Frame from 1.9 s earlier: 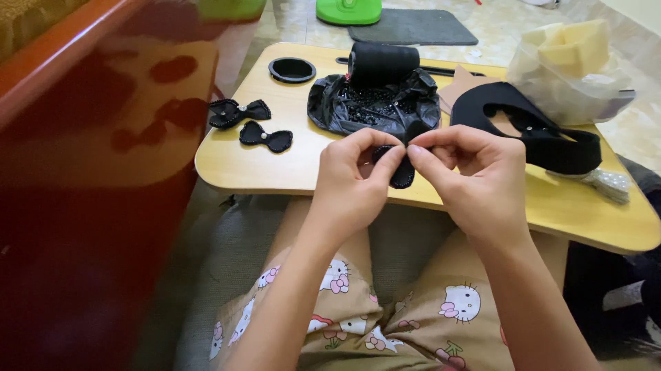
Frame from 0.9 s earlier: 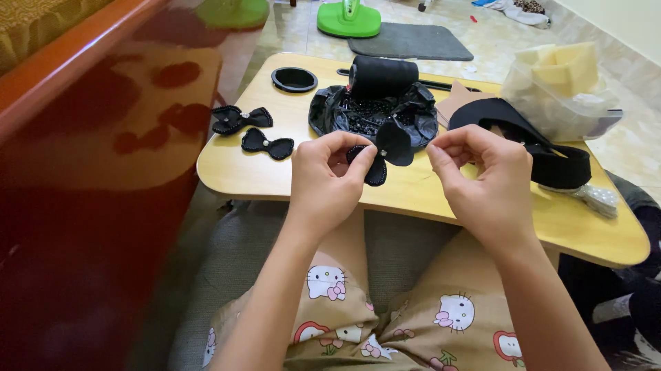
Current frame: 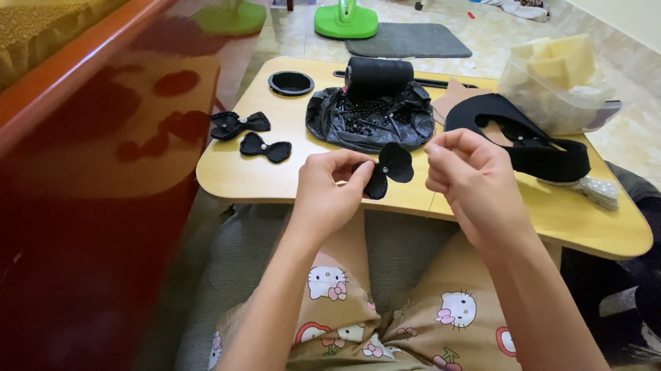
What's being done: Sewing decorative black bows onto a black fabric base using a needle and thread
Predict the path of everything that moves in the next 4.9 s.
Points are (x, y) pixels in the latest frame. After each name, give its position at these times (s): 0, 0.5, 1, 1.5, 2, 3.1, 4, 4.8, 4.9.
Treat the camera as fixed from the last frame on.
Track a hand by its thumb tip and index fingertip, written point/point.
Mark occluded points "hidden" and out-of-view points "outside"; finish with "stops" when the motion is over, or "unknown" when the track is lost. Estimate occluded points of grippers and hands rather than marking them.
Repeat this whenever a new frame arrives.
black fabric bow: (384, 170) (386, 171) (394, 185) (394, 186) (395, 184) (380, 167) (321, 131) (312, 125) (313, 124)
left hand: (368, 168)/(373, 165) (369, 171)/(374, 170) (380, 183)/(384, 180) (381, 181)/(386, 182) (378, 183)/(387, 178) (369, 165)/(369, 169) (311, 131)/(315, 134) (302, 128)/(306, 130) (303, 127)/(307, 129)
right hand: (433, 147)/(431, 151) (410, 168)/(410, 161) (395, 185)/(400, 160) (395, 185)/(394, 173) (399, 189)/(395, 173) (418, 156)/(418, 150) (384, 118)/(381, 116) (389, 120)/(384, 115) (389, 121)/(383, 105)

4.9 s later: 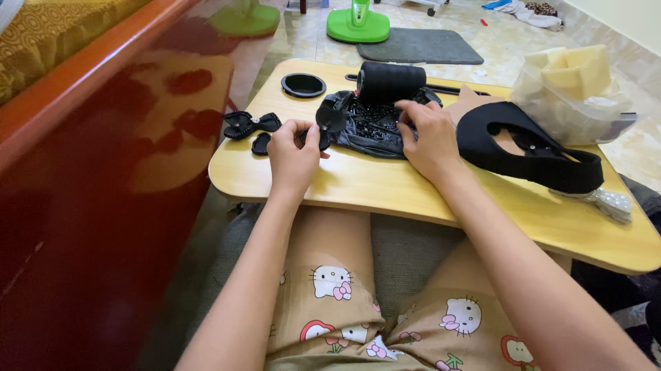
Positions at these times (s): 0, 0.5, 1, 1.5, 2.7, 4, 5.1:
black fabric bow: (324, 127) (371, 119) (375, 155) (383, 166) (395, 169) (399, 168) (357, 171)
left hand: (314, 129)/(318, 131) (358, 116)/(361, 115) (364, 148)/(367, 150) (373, 162)/(371, 162) (389, 166)/(389, 164) (389, 165)/(390, 165) (345, 168)/(346, 170)
right hand: (400, 126)/(394, 109) (354, 125)/(361, 131) (394, 148)/(396, 168) (384, 179)/(378, 178) (395, 165)/(409, 163) (397, 164)/(412, 157) (457, 143)/(453, 154)

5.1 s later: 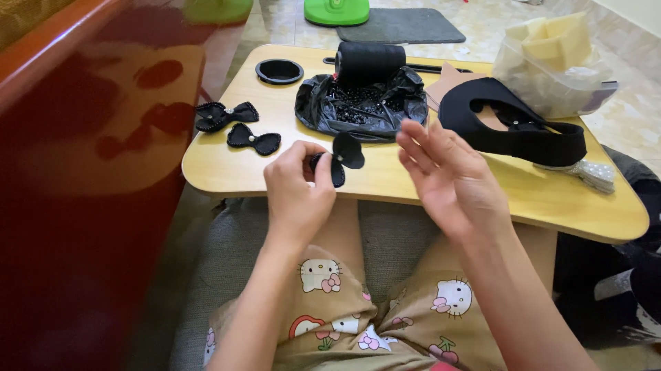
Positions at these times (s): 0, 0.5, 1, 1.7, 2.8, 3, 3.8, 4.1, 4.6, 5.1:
black fabric bow: (339, 159) (350, 155) (363, 154) (368, 157) (379, 158) (392, 168) (381, 178) (384, 183) (390, 194) (409, 188)
sewing needle with thread: hidden (365, 156) (357, 159) (361, 158) hidden hidden hidden hidden (415, 175) (436, 166)
left hand: (326, 156)/(327, 158) (338, 155)/(341, 151) (346, 151)/(349, 150) (353, 151)/(357, 150) (368, 155)/(368, 148) (383, 165)/(384, 154) (374, 173)/(380, 169) (375, 179)/(381, 177) (383, 188)/(385, 183) (368, 178)/(400, 173)
right hand: (437, 124)/(434, 135) (373, 150)/(365, 156) (364, 170)/(354, 168) (369, 168)/(358, 168) (387, 153)/(380, 164) (397, 160)/(400, 169) (494, 136)/(484, 137) (480, 125)/(472, 135) (384, 167)/(393, 182) (411, 170)/(414, 183)

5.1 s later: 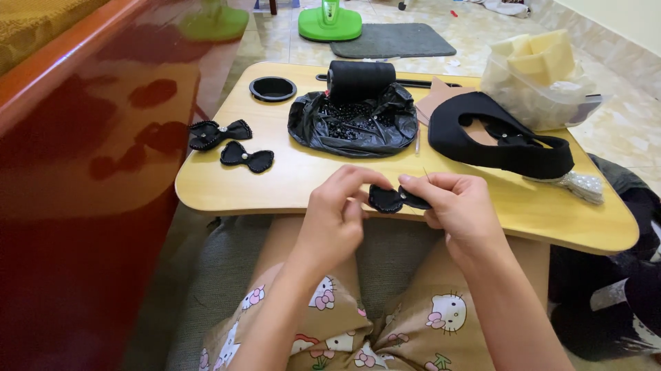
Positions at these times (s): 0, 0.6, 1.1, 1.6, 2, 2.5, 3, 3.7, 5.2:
black fabric bow: (400, 198) (361, 172) (354, 155) (353, 157) (357, 157) (357, 157) (360, 158) (360, 157) (355, 156)
sewing needle with thread: (426, 175) (424, 154) (370, 166) (362, 173) (363, 171) (364, 173) (366, 173) (363, 173) hidden
left hand: (359, 189)/(389, 184) (357, 184)/(350, 188) (343, 159)/(348, 168) (338, 156)/(342, 164) (343, 157)/(346, 164) (343, 156)/(348, 164) (347, 157)/(350, 165) (345, 158)/(350, 165) (348, 167)/(348, 172)
right hand: (401, 179)/(405, 192) (436, 147)/(426, 153) (375, 173)/(380, 166) (372, 185)/(373, 175) (374, 184)/(375, 174) (374, 187)/(374, 177) (375, 185)/(375, 177) (368, 182)/(372, 174) (397, 155)/(396, 159)

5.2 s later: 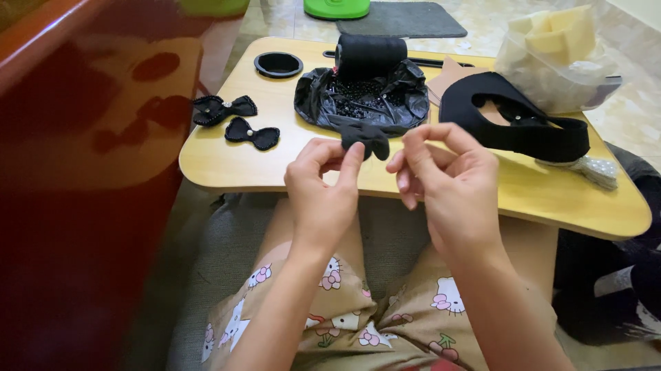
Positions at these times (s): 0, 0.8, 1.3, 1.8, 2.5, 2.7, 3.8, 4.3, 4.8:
black fabric bow: (365, 140) (368, 134) (369, 134) (367, 136) (357, 137) (357, 138) (372, 162) (368, 158) (362, 155)
sewing needle with thread: hidden (371, 162) (371, 163) (386, 154) (468, 143) (468, 144) hidden hidden hidden
left hand: (357, 151)/(357, 156) (358, 141)/(361, 146) (360, 142)/(363, 147) (358, 143)/(360, 149) (346, 144)/(349, 154) (348, 145)/(351, 155) (380, 156)/(371, 160) (379, 158)/(371, 157) (371, 145)/(368, 144)
right hand: (410, 138)/(408, 143) (371, 168)/(365, 169) (369, 168)/(365, 169) (391, 155)/(379, 157) (487, 136)/(482, 141) (488, 137)/(481, 142) (455, 76)/(459, 67) (478, 116)/(478, 118) (538, 53)/(556, 50)

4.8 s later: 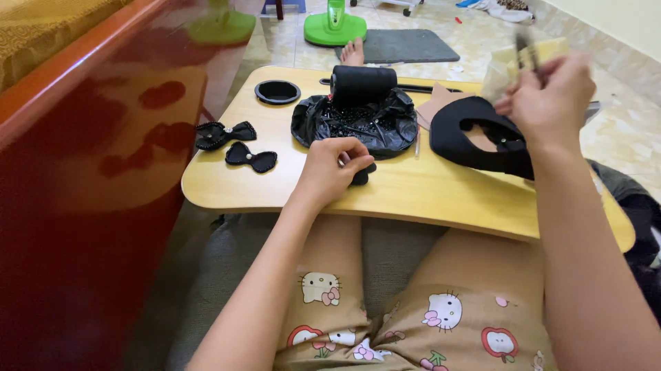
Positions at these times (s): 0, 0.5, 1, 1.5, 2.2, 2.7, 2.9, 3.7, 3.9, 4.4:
black thread snips: (528, 60) (429, 119) (411, 137) (408, 137) (410, 137) (409, 138) (414, 122) hidden hidden hidden
left hand: (368, 162)/(365, 161) (368, 157)/(367, 161) (362, 151)/(362, 156) (361, 153)/(361, 158) (362, 153)/(361, 158) (363, 153)/(362, 159) (363, 153)/(362, 159) (360, 146)/(360, 154) stops
right hand: (528, 72)/(545, 69) (416, 131)/(423, 111) (397, 142)/(397, 140) (397, 137)/(391, 153) (396, 140)/(393, 155) (391, 140)/(395, 159) (419, 123)/(398, 131) (379, 157)/(389, 174) (376, 162)/(387, 177) (369, 163)/(381, 178)

